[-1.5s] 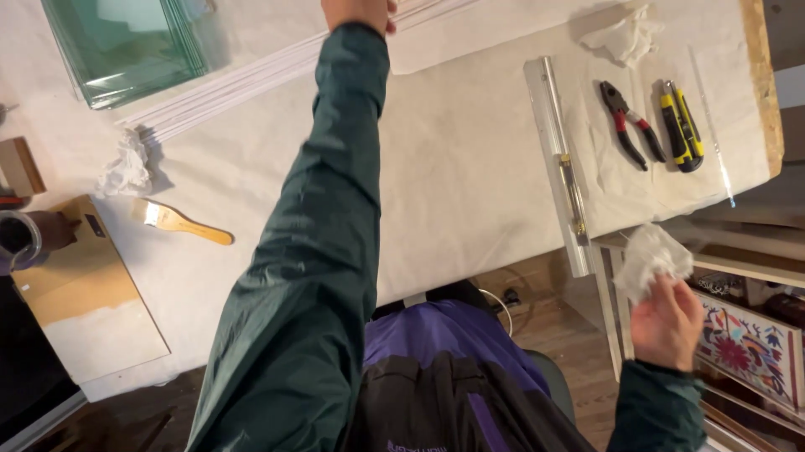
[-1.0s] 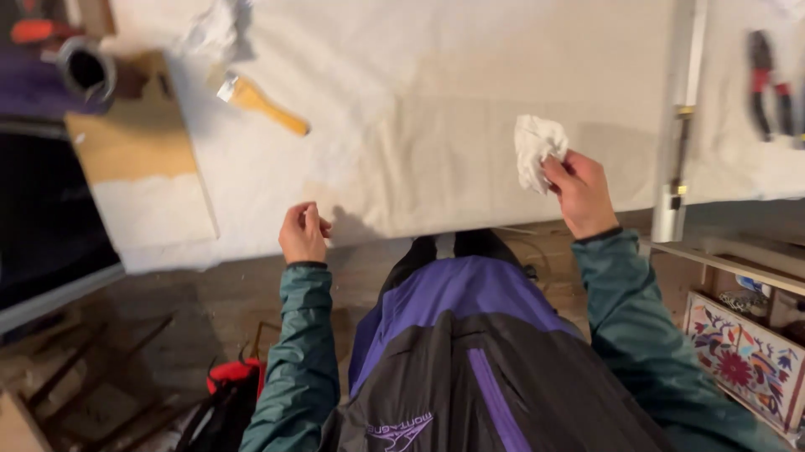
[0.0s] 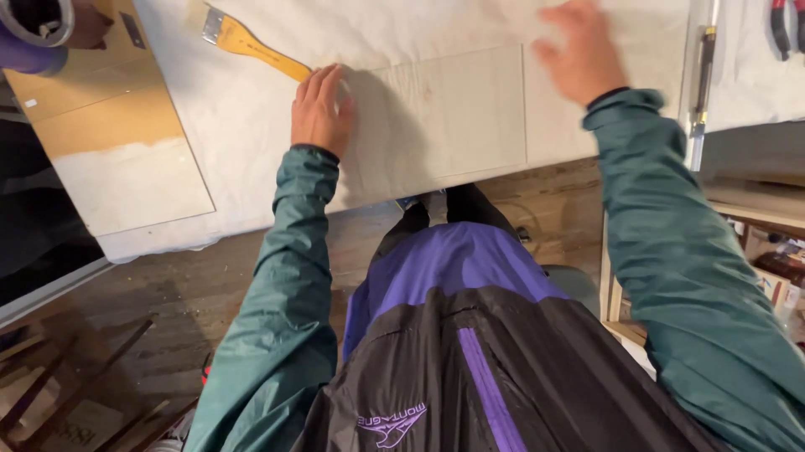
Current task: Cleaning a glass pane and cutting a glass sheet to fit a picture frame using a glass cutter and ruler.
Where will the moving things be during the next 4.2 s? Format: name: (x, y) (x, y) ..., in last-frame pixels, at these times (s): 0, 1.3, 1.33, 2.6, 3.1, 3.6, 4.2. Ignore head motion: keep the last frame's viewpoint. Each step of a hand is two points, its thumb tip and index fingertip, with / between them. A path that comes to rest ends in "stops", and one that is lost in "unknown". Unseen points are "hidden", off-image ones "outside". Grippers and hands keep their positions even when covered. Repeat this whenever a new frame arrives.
clear glass pane: (434, 118) (437, 119) (438, 119) (451, 110) stops
long aluminium ruler: (702, 63) (702, 63) (702, 63) (702, 63) (702, 63) (702, 63) (674, 75)
brass-tipped glass cutter: (704, 78) (704, 78) (704, 78) (704, 78) (698, 54) (733, 59) (665, 169)
left hand: (343, 103)/(336, 69) (376, 201)/(356, 162) (376, 201)/(356, 162) (376, 200)/(351, 160) (372, 195)/(344, 158) (373, 195)/(344, 159) (361, 187)/(338, 157)
right hand: (542, 42)/(550, 15) (517, 169)/(528, 133) (517, 169)/(528, 134) (613, 127)/(637, 112) (680, 90)/(694, 89) (724, 90)/(736, 87) (628, 185)/(628, 179)

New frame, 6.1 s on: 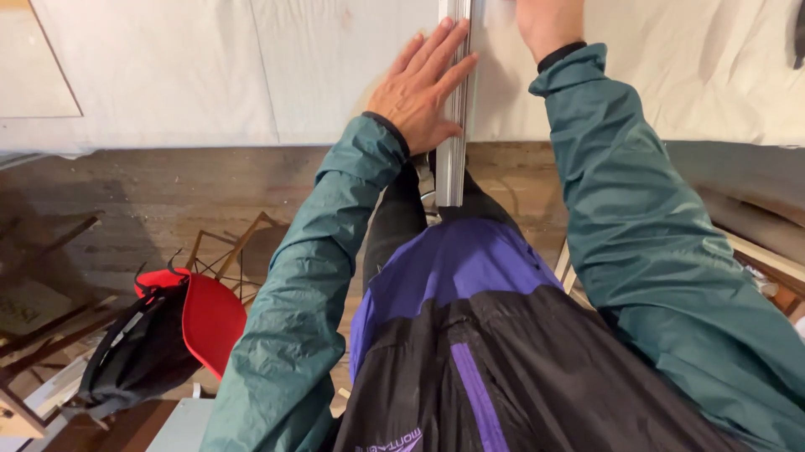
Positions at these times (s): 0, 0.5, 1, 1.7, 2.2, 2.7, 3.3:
long aluminium ruler: (453, 82) (454, 91) (455, 87) (455, 89) (456, 90) (462, 96) (470, 106)
left hand: (455, 141)/(474, 60) (457, 142)/(475, 67) (457, 140)/(476, 71) (457, 140)/(477, 69) (457, 141)/(478, 70) (461, 141)/(470, 58) (469, 135)/(475, 56)

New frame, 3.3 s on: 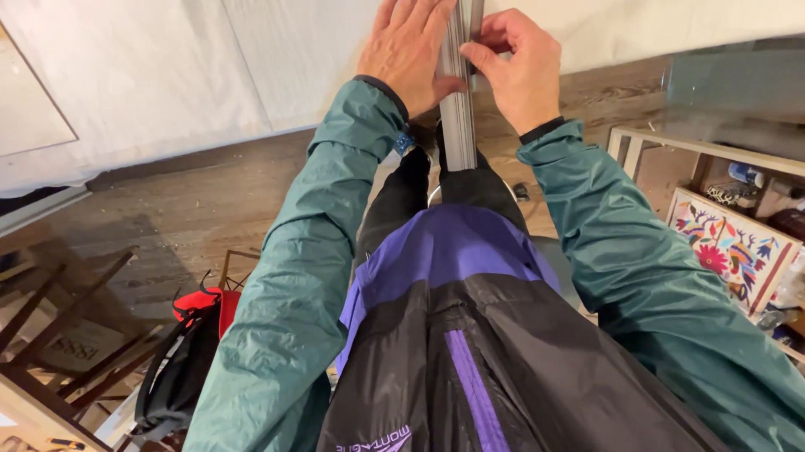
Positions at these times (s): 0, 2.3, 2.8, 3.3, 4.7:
brass-tipped glass cutter: (478, 56) hidden hidden (483, 1) (541, 96)
right hand: (464, 46)/(483, 35) (509, 21)/(518, 18) unknown

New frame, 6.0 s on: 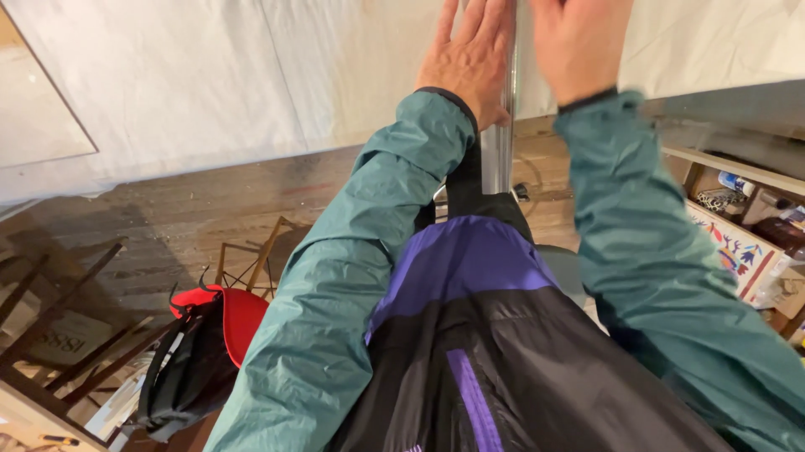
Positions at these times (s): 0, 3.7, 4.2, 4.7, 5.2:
long aluminium ruler: (506, 69) (512, 67) (514, 77) (603, 62) outside
brass-tipped glass cutter: hidden hidden (551, 175) (622, 150) (738, 70)
left hand: (503, 118)/outside (505, 129)/outside (507, 128)/outside (494, 155)/(470, 47) (392, 187)/(338, 128)

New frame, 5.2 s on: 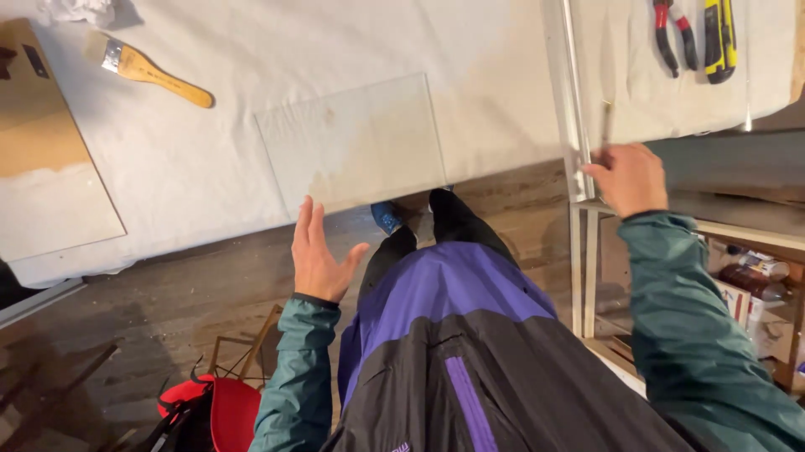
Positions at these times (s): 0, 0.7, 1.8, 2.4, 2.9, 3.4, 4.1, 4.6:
large crumpled white tissue: hidden outside hidden (363, 143) (361, 133) stops
small crumpled white tissue: hidden outside (508, 127) (432, 106) (482, 249) (460, 177) (444, 109) (450, 121)
long aluminium ruler: (569, 85) (585, 117) stops
brass-tipped glass cutter: (605, 136) (594, 111) stops
left hand: (367, 247)/(319, 203) (392, 224)/(342, 187) unknown
right hand: (583, 164)/(597, 153) outside (502, 130)/(506, 115) (439, 94)/(441, 89) (496, 241)/(498, 239) (467, 173)/(467, 164) (461, 105)/(462, 99) (463, 105)/(462, 100)

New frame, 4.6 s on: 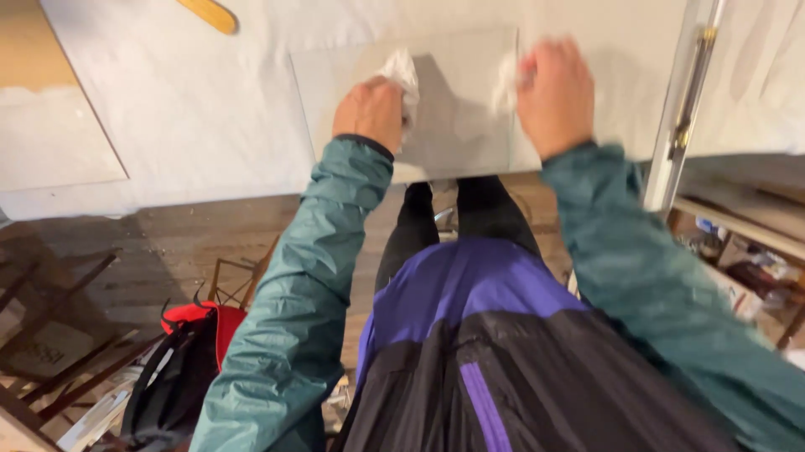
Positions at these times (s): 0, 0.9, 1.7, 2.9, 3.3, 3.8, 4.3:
large crumpled white tissue: (402, 83) (404, 90) (403, 92) (404, 82) (385, 91) (294, 124) (303, 131)
small crumpled white tissue: (507, 83) (510, 138) (510, 174) (514, 223) (612, 143) (654, 24) (654, 24)
clear glass pane: (410, 108) (410, 108) (410, 108) (410, 108) (410, 108) (410, 108) (409, 127)
left hand: (396, 111)/(397, 103) (398, 120)/(396, 110) (397, 113)/(396, 105) (401, 116)/(397, 108) (393, 139)/(387, 122) (297, 141)/(298, 140) (307, 143)/(298, 137)
right hand: (530, 67)/(531, 61) (523, 137)/(524, 135) (526, 168)/(524, 164) (527, 226)/(523, 216) (619, 166)/(635, 150) (530, 152)/(528, 138) (521, 131)/(514, 136)

